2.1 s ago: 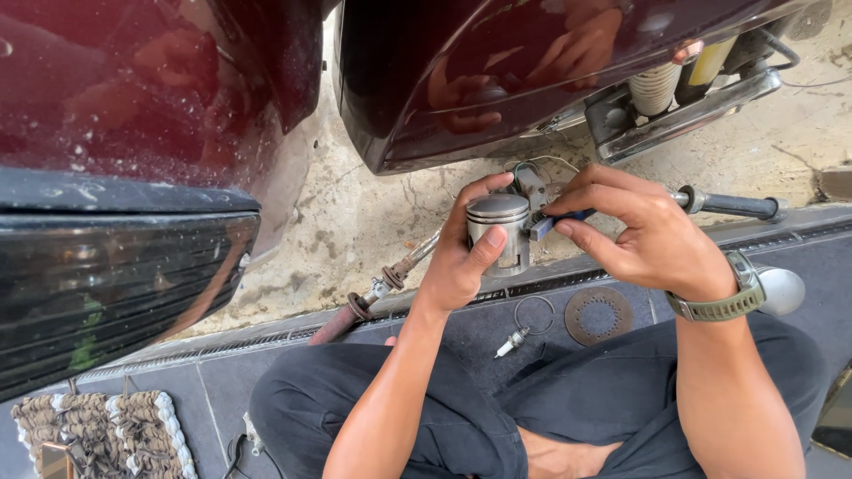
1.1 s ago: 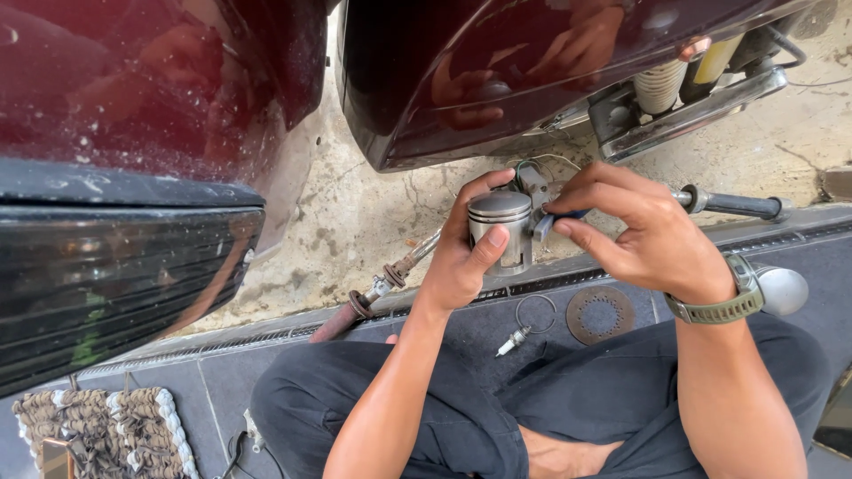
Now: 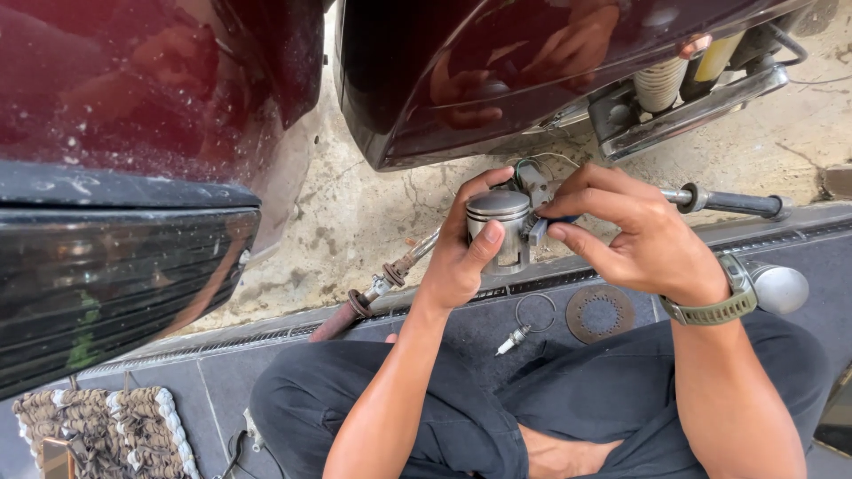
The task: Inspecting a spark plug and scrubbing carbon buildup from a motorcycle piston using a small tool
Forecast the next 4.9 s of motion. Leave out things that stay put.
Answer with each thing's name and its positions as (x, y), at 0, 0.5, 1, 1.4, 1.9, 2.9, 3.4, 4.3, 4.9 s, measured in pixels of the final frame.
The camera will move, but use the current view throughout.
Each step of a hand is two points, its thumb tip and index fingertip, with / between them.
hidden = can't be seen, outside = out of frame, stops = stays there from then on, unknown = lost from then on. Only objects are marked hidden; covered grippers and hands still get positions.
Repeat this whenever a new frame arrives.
silver metal piston: (499, 230) (499, 231) (500, 230) (511, 236) (492, 311) (478, 311) (480, 297) (487, 284) (493, 286)
small blue-handled brush: (552, 221) (555, 217) (556, 215) (565, 225) (532, 309) (523, 316) (517, 316) (527, 312) (525, 316)
left hand: (502, 228)/(507, 175) (501, 225)/(506, 175) (502, 224)/(509, 172) (499, 220)/(519, 178) (466, 295)/(487, 255) (455, 307)/(465, 263) (447, 287)/(469, 248) (449, 272)/(477, 230) (454, 274)/(483, 231)
right hand: (558, 232)/(550, 218) (561, 230)/(549, 214) (562, 227)/(552, 212) (564, 237)/(553, 219) (533, 313)/(524, 304) (523, 317)/(516, 306) (523, 314)/(513, 308) (537, 308)/(523, 303) (541, 310)/(526, 309)

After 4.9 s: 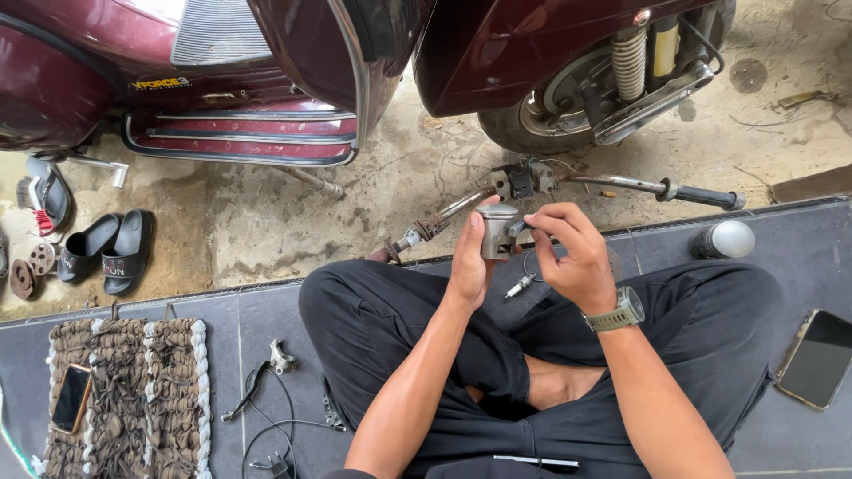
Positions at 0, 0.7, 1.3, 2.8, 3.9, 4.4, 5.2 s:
silver metal piston: (499, 232) (496, 230) (499, 230) (497, 228) (502, 223) (495, 217) (453, 196)
small blue-handled brush: (524, 226) (527, 223) (523, 228) (531, 220) (530, 214) (527, 218) (484, 201)
left hand: (472, 214)/(494, 193) (469, 214)/(492, 192) (472, 213)/(492, 189) (473, 212)/(490, 188) (488, 217)/(494, 190) (510, 235)/(488, 188) (459, 219)/(453, 167)
right hand: (536, 223)/(526, 218) (540, 222)/(524, 216) (540, 226)/(522, 219) (540, 222)/(526, 216) (541, 218)/(529, 213) (537, 218)/(525, 215) (517, 204)/(496, 190)

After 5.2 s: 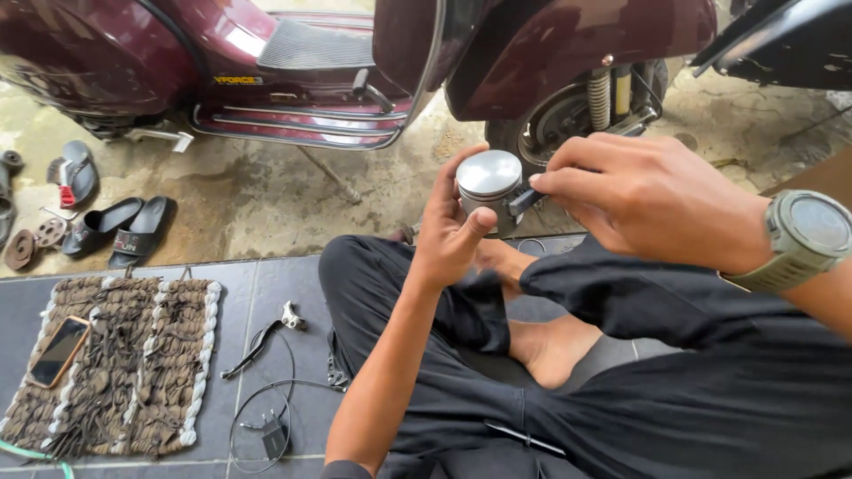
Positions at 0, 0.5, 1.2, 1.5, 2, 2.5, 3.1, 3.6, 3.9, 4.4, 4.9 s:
silver metal piston: (489, 189) (480, 187) (485, 193) (489, 195) (499, 195) (506, 201) (493, 204) (492, 202) (500, 209) (508, 218) (511, 225)
small blue-handled brush: (530, 198) (519, 192) (518, 181) (516, 191) (545, 190) (554, 189) (562, 221) (592, 199) (594, 229) (585, 230) (576, 229)
thin metal piston ring: (531, 249) (531, 249) (531, 249) (531, 249) (531, 249) (531, 249) (538, 246) (559, 188) (540, 206) (530, 200) (524, 205)
left hand: (500, 218)/(485, 152) (475, 200)/(477, 155) (463, 186)/(482, 159) (468, 188)/(484, 163) (484, 197)/(492, 164) (500, 209)/(505, 173) (496, 201)/(502, 170) (490, 197)/(499, 169) (489, 202)/(506, 172) (493, 211)/(517, 183) (488, 208)/(514, 191)
right hand: (569, 203)/(547, 187) (544, 188)/(525, 183) (523, 184)/(514, 183) (518, 191)/(511, 188) (539, 197)/(526, 194) (556, 193)/(539, 192) (551, 230)/(544, 222) (571, 189)/(570, 186) (556, 192)/(547, 188) (544, 197)/(536, 201) (539, 200)/(531, 205)

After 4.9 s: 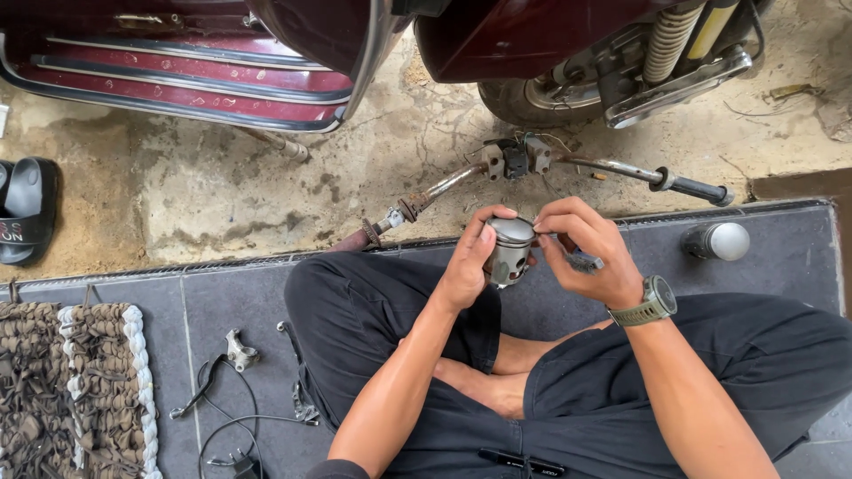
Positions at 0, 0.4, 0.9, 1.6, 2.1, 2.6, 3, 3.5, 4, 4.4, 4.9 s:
small blue-handled brush: (580, 261) (577, 255) (580, 253) (577, 251) (572, 252) (569, 252) (568, 254) (572, 252) (562, 260) (553, 261) (545, 261)
thin metal piston ring: (522, 228) (521, 230) (522, 224) (517, 224) (513, 225) (506, 222) (505, 221) (506, 220) (506, 219) (504, 221) (500, 223)
left hand: (488, 231)/(514, 213) (511, 235)/(526, 223) (508, 230)/(519, 216) (484, 219)/(515, 207) (492, 219)/(524, 205) (490, 220)/(510, 206) (488, 218)/(500, 207) (490, 217)/(503, 208) (482, 214)/(499, 209) (482, 214)/(499, 212) (492, 213)/(499, 208)
right hand: (544, 229)/(536, 234) (537, 238)/(537, 243) (547, 221)/(539, 230) (550, 220)/(538, 225) (538, 226)/(530, 226) (543, 222)/(532, 229) (542, 224)/(529, 230) (540, 221)/(526, 228) (540, 221)/(520, 225) (537, 225)/(520, 231) (518, 230)/(510, 228)

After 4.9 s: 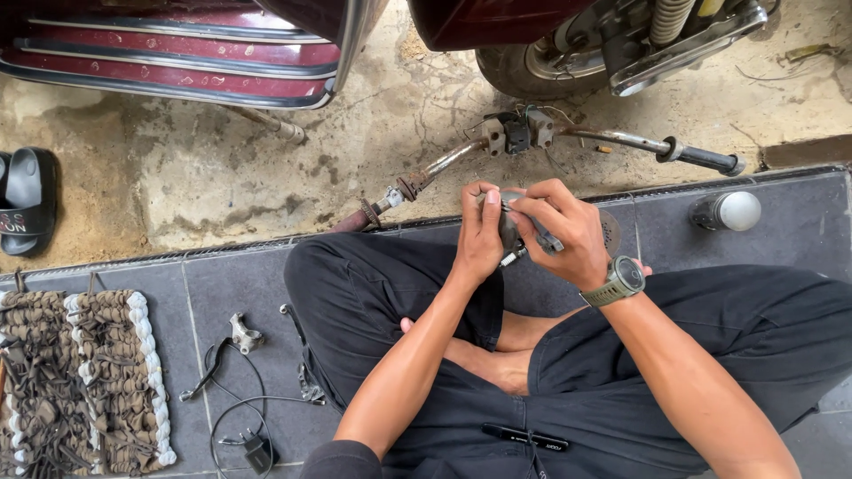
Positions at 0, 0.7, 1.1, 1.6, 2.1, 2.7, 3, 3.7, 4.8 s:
small blue-handled brush: (547, 239) (562, 218) (557, 219) (547, 228) (557, 230) (555, 229) (562, 219) (570, 208) (569, 206)
left hand: (492, 192)/(499, 186) (505, 199)/(497, 192) (506, 200)/(495, 192) (499, 198)/(497, 187) (486, 193)/(502, 178) (485, 193)/(501, 173) (490, 191)/(507, 171) (490, 196)/(511, 174) (508, 202)/(519, 180)
right hand: (519, 208)/(510, 207) (523, 207)/(518, 206) (522, 204)/(517, 205) (519, 204)/(512, 210) (524, 203)/(514, 202) (525, 201)/(519, 203) (526, 202)/(523, 191) (525, 201)/(521, 185) (524, 204)/(527, 181)

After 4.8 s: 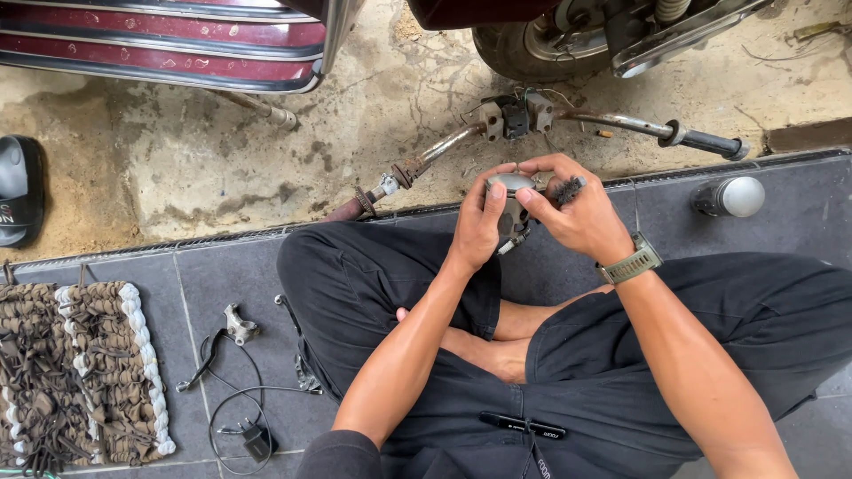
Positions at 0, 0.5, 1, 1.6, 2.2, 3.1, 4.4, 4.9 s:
silver metal piston: (513, 202) (526, 223) (534, 227) (535, 227) (521, 218) (504, 197) (510, 203) (508, 206)
small blue-handled brush: (566, 192) (590, 163) (589, 160) (590, 159) (582, 163) (566, 148) (555, 193) (553, 192)
left hand: (504, 188)/(516, 165) (538, 230)/(538, 186) (548, 232)/(545, 188) (552, 235)/(545, 190) (532, 217)/(530, 176) (473, 178)/(507, 160) (492, 183)/(515, 170) (476, 174)/(519, 166)
right hand: (520, 190)/(523, 167) (559, 149)/(588, 130) (559, 144)/(589, 131) (560, 144)/(591, 128) (552, 148)/(581, 131) (555, 156)/(562, 140) (561, 199)/(555, 185) (557, 197)/(551, 187)

